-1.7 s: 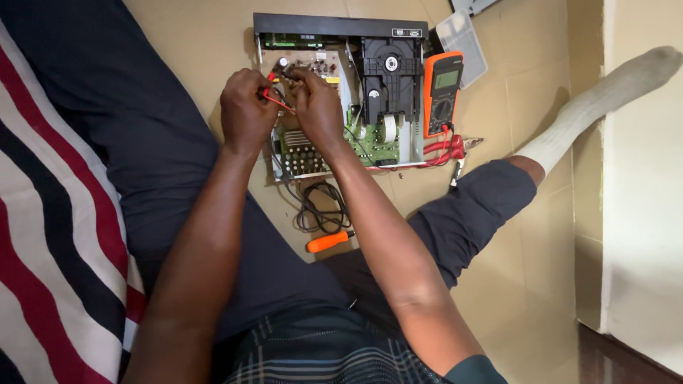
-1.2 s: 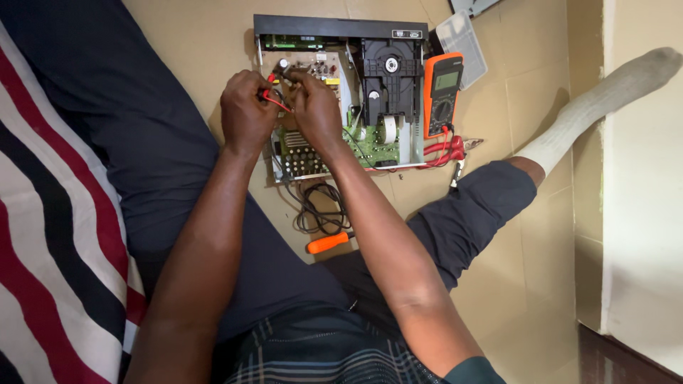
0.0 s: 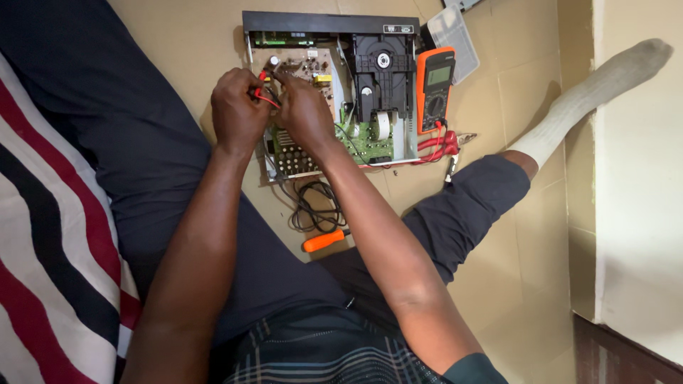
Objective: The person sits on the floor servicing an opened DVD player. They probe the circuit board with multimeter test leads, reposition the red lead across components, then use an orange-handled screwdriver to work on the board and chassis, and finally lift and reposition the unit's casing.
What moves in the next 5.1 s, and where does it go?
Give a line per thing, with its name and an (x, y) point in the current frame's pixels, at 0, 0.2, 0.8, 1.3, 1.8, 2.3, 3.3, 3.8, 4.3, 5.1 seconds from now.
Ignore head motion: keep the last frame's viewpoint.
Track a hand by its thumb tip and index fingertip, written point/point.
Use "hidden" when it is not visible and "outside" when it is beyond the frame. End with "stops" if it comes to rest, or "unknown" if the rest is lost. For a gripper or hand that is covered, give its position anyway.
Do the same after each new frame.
red multimeter test probe: (260, 82) (261, 82) (257, 81) (256, 82) (256, 83) (258, 84) (255, 86) (252, 86) (276, 85) (275, 89)
black multimeter test probe: (280, 79) (280, 80) (284, 80) (283, 81) (283, 81) (282, 82) (298, 93) (294, 93) (346, 125) (345, 131)
left hand: (260, 88)/(256, 88) (260, 88)/(255, 87) (259, 89)/(255, 84) (258, 88)/(253, 83) (258, 88)/(254, 84) (259, 88)/(255, 84) (256, 95)/(249, 89) (255, 95)/(246, 88) (274, 94)/(273, 84) (272, 97)/(274, 85)
right hand: (286, 93)/(278, 74) (285, 98)/(280, 75) (292, 91)/(284, 71) (291, 90)/(284, 73) (292, 86)/(284, 73) (291, 89)/(283, 71) (302, 100)/(292, 86) (304, 103)/(294, 89) (348, 136)/(347, 121) (345, 140)/(345, 127)

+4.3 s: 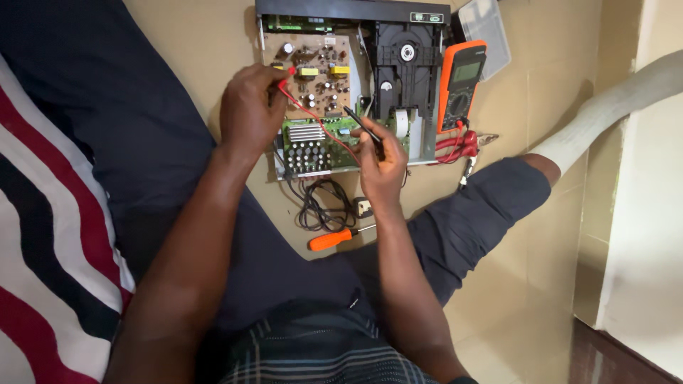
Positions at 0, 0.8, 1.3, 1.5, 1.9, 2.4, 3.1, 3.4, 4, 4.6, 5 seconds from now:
red multimeter test probe: (288, 77) (287, 81) (319, 85) (316, 81) (314, 80) (324, 55) stops
black multimeter test probe: (362, 124) (360, 131) (369, 75) (365, 71) stops
left hand: (285, 86)/(285, 75) (283, 90)/(286, 76) (307, 96)/(309, 81) (307, 92)/(307, 82) (305, 90)/(306, 79) (309, 63)/(317, 55) stops
right hand: (364, 136)/(363, 120) (360, 141)/(360, 126) (371, 78)/(368, 68) (370, 76)/(368, 64) (366, 73)/(364, 61) (364, 81)/(360, 70) (370, 76)/(365, 62) stops

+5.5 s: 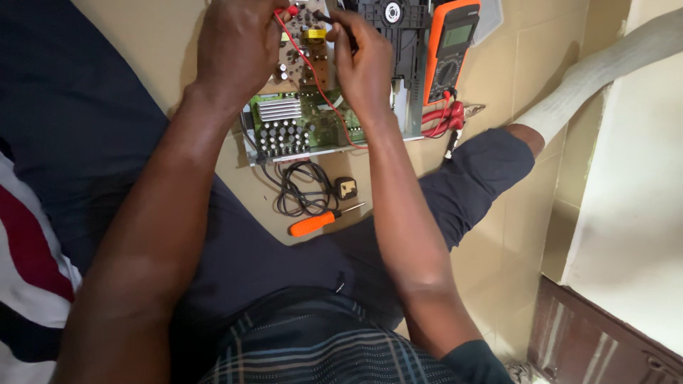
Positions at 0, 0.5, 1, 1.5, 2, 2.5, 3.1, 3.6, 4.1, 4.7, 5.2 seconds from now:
red multimeter test probe: (287, 11) (282, 6) (282, 6) (282, 7) (281, 9) (280, 7) (299, 20) stops
black multimeter test probe: (332, 21) (325, 14) (324, 9) (324, 11) (326, 10) (328, 15) (328, 17) stops
left hand: (275, 21)/(281, 8) (273, 15)/(277, 4) (271, 18)/(272, 4) (271, 21)/(269, 9) (271, 25)/(263, 7) (274, 24)/(265, 7) (289, 29)/(299, 14) (293, 29)/(296, 10) (294, 29)/(298, 15) stops
right hand: (338, 24)/(333, 11) (331, 16)/(327, 4) (332, 10)/outside (332, 13)/(329, 4) (331, 10)/(329, 2) (335, 13)/(334, 4) (335, 16)/(332, 9) stops

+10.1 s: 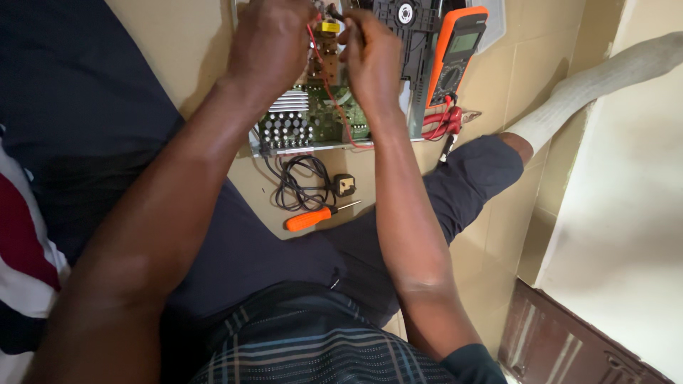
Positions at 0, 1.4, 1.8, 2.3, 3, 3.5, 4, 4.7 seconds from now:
red multimeter test probe: (314, 17) (310, 16) (309, 19) (315, 28) (312, 23) (307, 16) (320, 19) (308, 129)
black multimeter test probe: (341, 18) (348, 23) (362, 51) (355, 59) (353, 56) (340, 48) (372, 80) (416, 142)
left hand: (300, 25)/(313, 15) (301, 26)/(308, 11) (304, 26)/(307, 19) (308, 39)/(313, 32) (308, 33)/(311, 25) (303, 25)/(304, 17) (318, 28)/(309, 23) (309, 130)/(305, 120)
right hand: (350, 22)/(343, 13) (354, 26)/(349, 15) (365, 58)/(361, 46) (362, 68)/(356, 54) (359, 67)/(354, 55) (349, 57)/(342, 43) (381, 94)/(382, 81) (412, 145)/(414, 125)

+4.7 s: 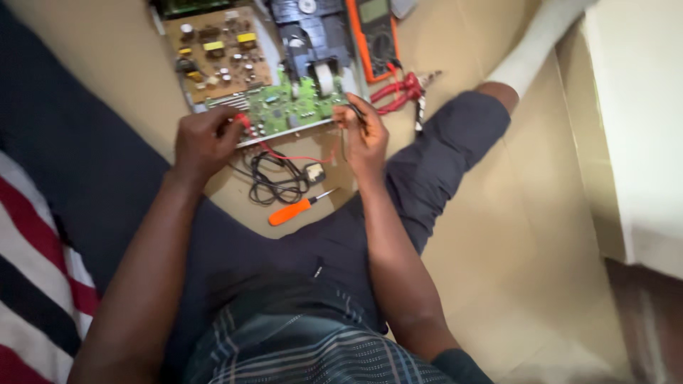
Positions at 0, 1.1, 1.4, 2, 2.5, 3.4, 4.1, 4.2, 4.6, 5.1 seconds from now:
red multimeter test probe: (242, 121) (245, 114) (264, 124) (251, 111) (257, 115) (249, 120) (242, 130) (246, 131) (279, 113) (298, 125)
black multimeter test probe: (355, 110) (376, 102) (344, 112) (314, 113) (322, 106) (326, 116) (361, 127) (370, 128) (366, 119) (295, 132)
left hand: (242, 121)/(238, 114) (253, 134)/(248, 126) (262, 137)/(266, 127) (253, 121)/(253, 110) (262, 121)/(264, 106) (255, 121)/(256, 107) (238, 121)/(235, 121) (244, 125)/(241, 124) (267, 134)/(271, 119) (290, 155)/(289, 140)
right hand: (349, 113)/(350, 96) (375, 105)/(372, 91) (351, 112)/(343, 104) (318, 113)/(316, 105) (318, 111)/(313, 97) (319, 116)/(323, 89) (377, 117)/(368, 119) (392, 120)/(381, 123) (361, 114)/(354, 113) (292, 142)/(287, 130)

